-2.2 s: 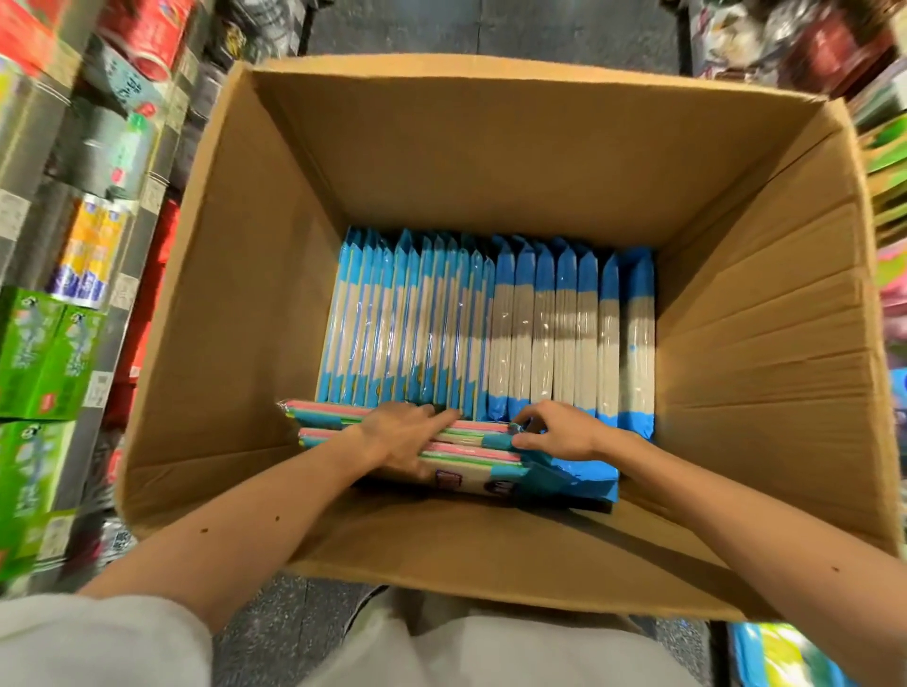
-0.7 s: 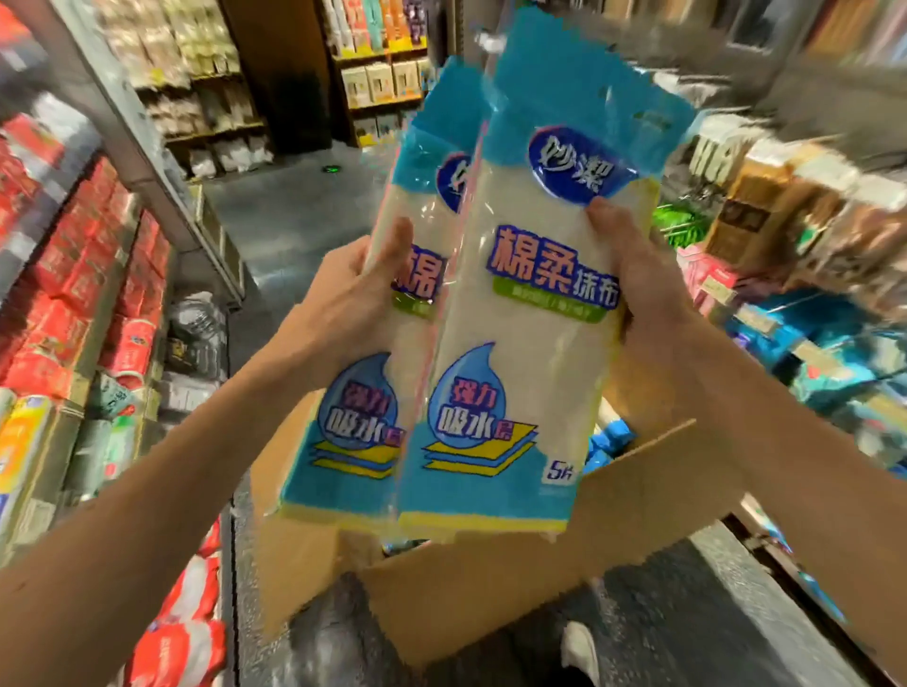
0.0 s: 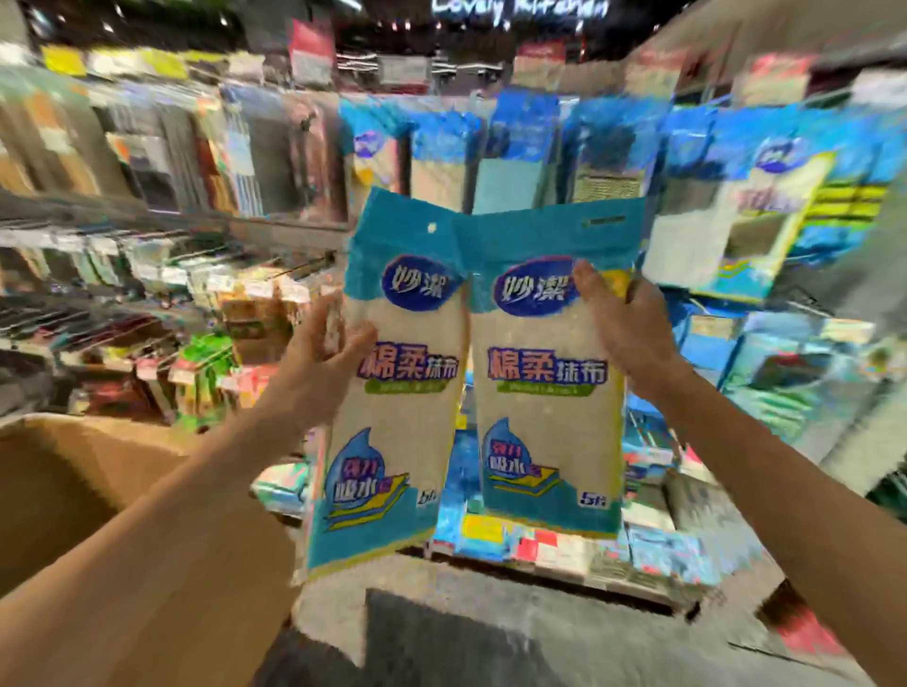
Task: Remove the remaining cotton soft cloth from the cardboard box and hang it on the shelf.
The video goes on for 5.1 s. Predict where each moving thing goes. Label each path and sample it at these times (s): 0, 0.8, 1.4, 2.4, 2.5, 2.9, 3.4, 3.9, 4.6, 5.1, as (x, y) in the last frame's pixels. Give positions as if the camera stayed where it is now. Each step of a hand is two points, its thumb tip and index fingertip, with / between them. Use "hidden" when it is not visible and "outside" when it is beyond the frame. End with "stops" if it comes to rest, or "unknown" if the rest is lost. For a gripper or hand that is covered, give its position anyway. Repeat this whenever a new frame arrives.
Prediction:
teal and white cotton cloth pack: (550, 368) (799, 326) (873, 264) (856, 215) (856, 212) (853, 204) (830, 216) (859, 172) hidden hidden
teal and white cotton cloth pack: (394, 382) (639, 279) (701, 237) (759, 218) (767, 215) (781, 196) (785, 194) (793, 205) (861, 203) (854, 195)
hinged price tag holder with white 7.99 label: (879, 88) (879, 88) (879, 88) (893, 89) (899, 86) outside outside outside outside (901, 54)
left hand: (372, 328)/(366, 306) (617, 216)/(631, 201) (762, 156)/(726, 174) (845, 133)/(853, 94) (847, 126)/(860, 85) (860, 116)/(899, 50) (857, 118)/(897, 52) (857, 110)/(896, 52) (866, 109)/(890, 53) (854, 94)/(875, 50)
right hand: (575, 257)/(576, 286) (825, 216)/(824, 222) outside (891, 128)/(884, 134) (895, 123)/(886, 127) (894, 110)/(888, 117) (864, 115)/(853, 129) (906, 145)/(869, 176) (901, 121)/(887, 127) (881, 100)/(869, 113)

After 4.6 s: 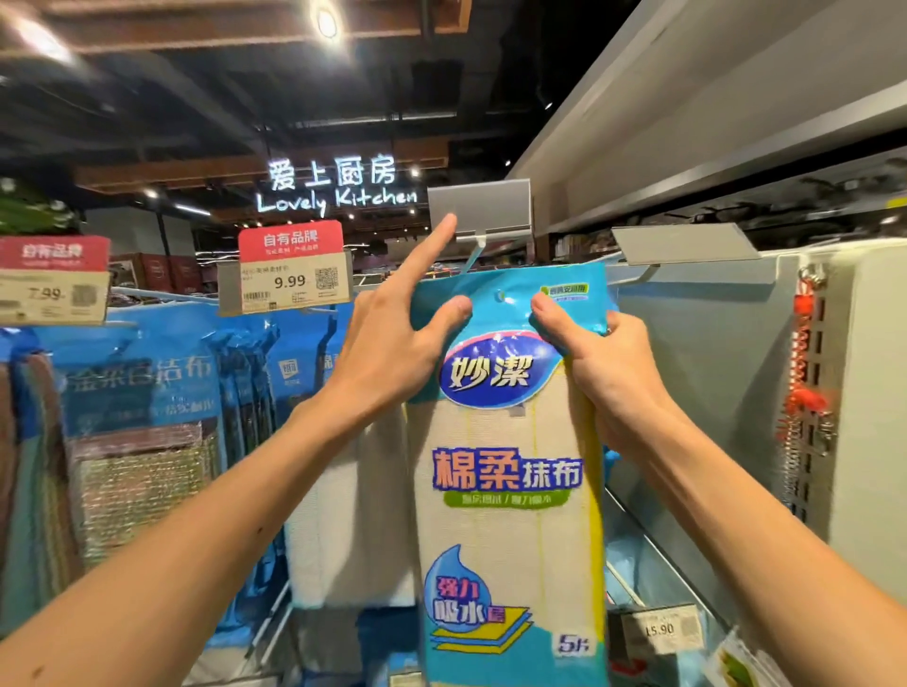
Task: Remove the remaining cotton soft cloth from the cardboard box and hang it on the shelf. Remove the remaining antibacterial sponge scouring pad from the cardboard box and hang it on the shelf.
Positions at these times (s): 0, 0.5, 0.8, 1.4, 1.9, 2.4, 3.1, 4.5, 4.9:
teal and white cotton cloth pack: (507, 482) (512, 450) (507, 433) (491, 433) (488, 425) (481, 411) stops
hinged price tag holder with white 7.99 label: (480, 210) (480, 206) (481, 207) (489, 256) stops
left hand: (467, 293)/(452, 207) (451, 269)/(441, 205) (464, 258)/(446, 210) (461, 388)/(445, 334) (440, 404)/(437, 347) unknown
right hand: (530, 304)/(523, 313) (499, 272)/(503, 289) (509, 275)/(512, 290) (512, 384)/(549, 336) (505, 413)/(543, 359) unknown

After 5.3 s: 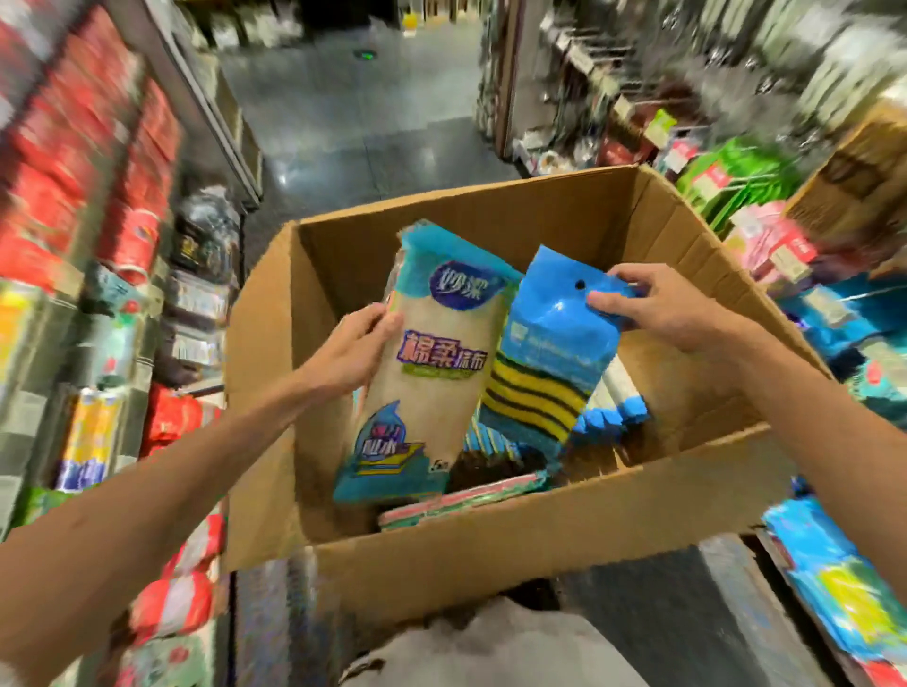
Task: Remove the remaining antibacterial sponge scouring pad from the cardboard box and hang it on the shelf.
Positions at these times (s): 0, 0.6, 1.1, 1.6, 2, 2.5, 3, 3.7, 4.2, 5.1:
teal and white cotton cloth pack: (425, 365) (705, 222) outside hidden hidden hidden hidden hidden hidden hidden
blue pack of yellow-green sponges: (550, 354) outside hidden hidden hidden hidden hidden hidden hidden hidden
left hand: (395, 314)/(405, 327) outside/(844, 64) unknown
right hand: (586, 298)/(590, 303) outside unknown

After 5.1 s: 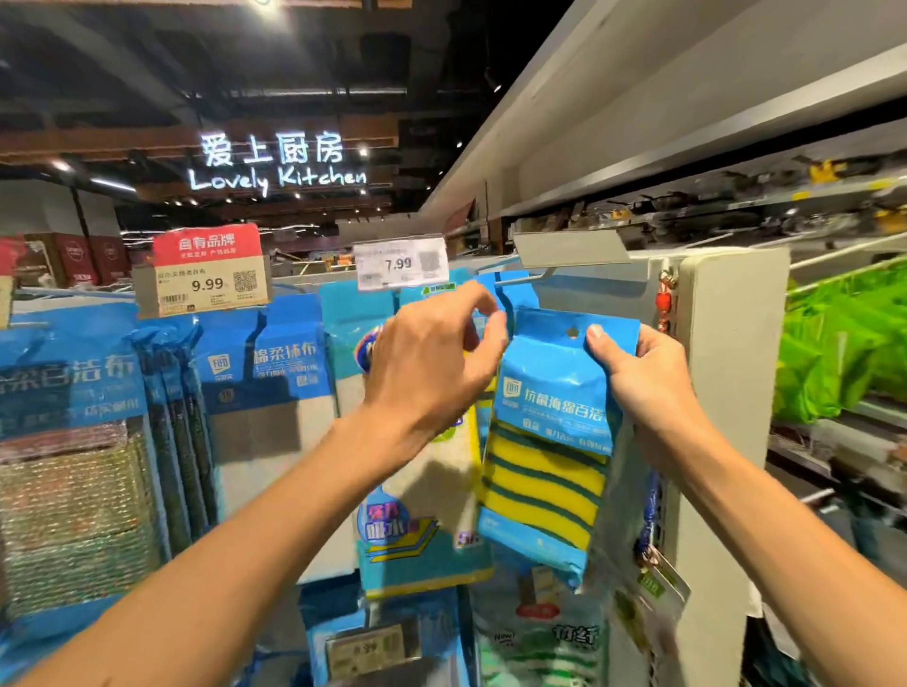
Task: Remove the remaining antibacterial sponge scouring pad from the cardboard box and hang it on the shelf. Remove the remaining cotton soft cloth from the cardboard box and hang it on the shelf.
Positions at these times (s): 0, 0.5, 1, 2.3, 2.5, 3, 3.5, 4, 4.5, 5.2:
blue pack of yellow-green sponges: (553, 439) (551, 400) (551, 376) (522, 370) (522, 370) (523, 354) stops
blank grey hinged price tag holder: (570, 248) (573, 215) (567, 213) (565, 256) stops
left hand: (497, 312)/(493, 318) (551, 281)/(551, 220) (526, 257)/(531, 203) (488, 322)/(491, 309) (496, 323)/(492, 303) (495, 405)/(479, 406) unknown
right hand: (589, 330)/(581, 333) (589, 289)/(583, 295) (571, 256)/(573, 266) (540, 332)/(559, 303) (540, 341)/(561, 306) (524, 450)/(537, 429) unknown

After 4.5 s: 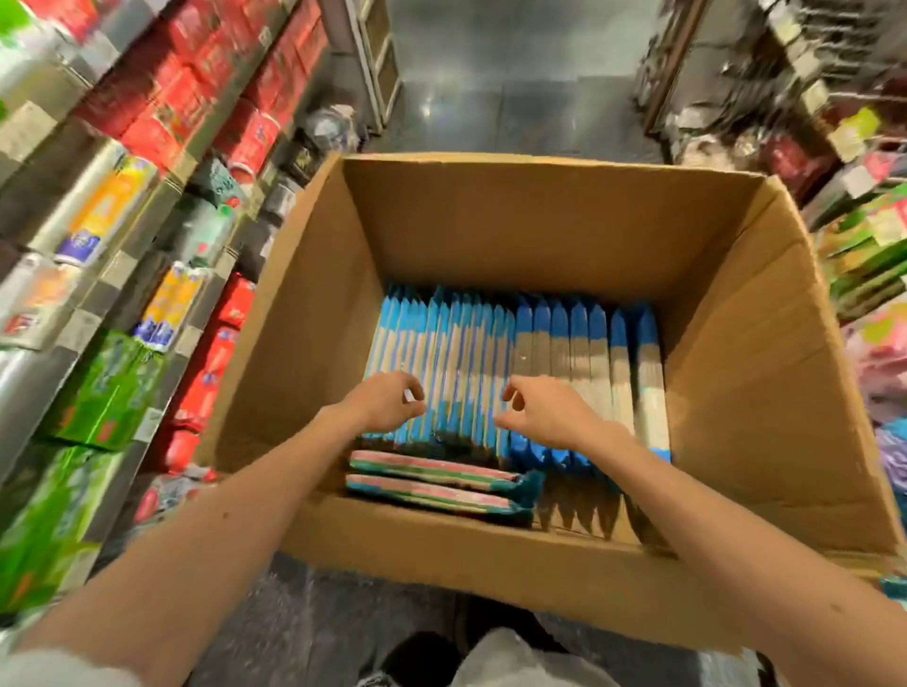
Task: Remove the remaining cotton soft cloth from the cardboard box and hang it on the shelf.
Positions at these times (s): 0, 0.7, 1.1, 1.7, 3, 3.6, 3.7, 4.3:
teal and white cotton cloth pack: (432, 497) (435, 497) (420, 478) (447, 394) hidden hidden hidden hidden
teal and white cotton cloth pack: (437, 470) (426, 468) (421, 455) (414, 369) hidden hidden hidden hidden
left hand: (425, 404)/(418, 400) (472, 506)/(476, 479) (469, 507)/(478, 453) (458, 393)/(455, 364) unknown
right hand: (491, 415)/(505, 397) (516, 516)/(493, 466) (508, 475)/(497, 462) (506, 344)/(524, 351) unknown

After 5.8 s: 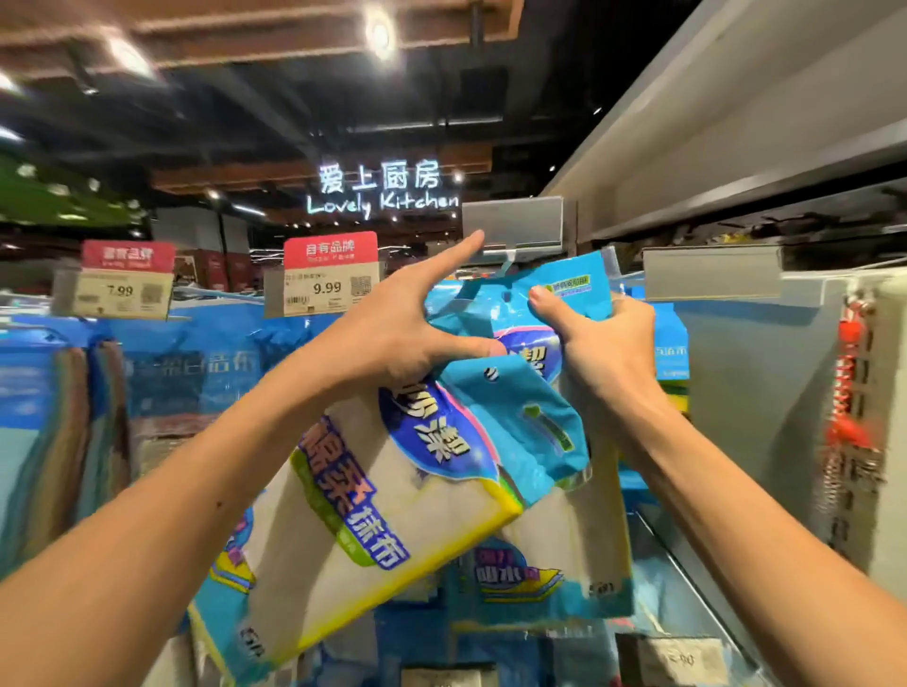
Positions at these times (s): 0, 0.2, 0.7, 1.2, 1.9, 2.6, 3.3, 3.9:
teal and white cotton cloth pack: (546, 453) (549, 450) (534, 473) (553, 497) (553, 497) (553, 497) (553, 497) hidden
teal and white cotton cloth pack: (361, 503) (358, 501) (368, 499) (410, 519) (518, 476) (535, 475) (502, 478) (346, 615)
hinged price tag holder with white 7.99 label: (513, 227) (518, 226) (523, 235) (526, 229) (530, 244) (531, 225) (527, 232) hidden
left hand: (513, 350)/(493, 226) (505, 354)/(491, 224) (495, 351)/(485, 228) (490, 315)/(489, 221) (480, 244)/(458, 231) (483, 302)/(490, 246) (464, 350)/(472, 283) outside
right hand: (524, 289)/(531, 309) (530, 289)/(550, 306) (523, 306)/(542, 329) (527, 381)/(526, 373) (525, 289)/(532, 315) (510, 274)/(533, 310) (553, 344)/(594, 305) outside

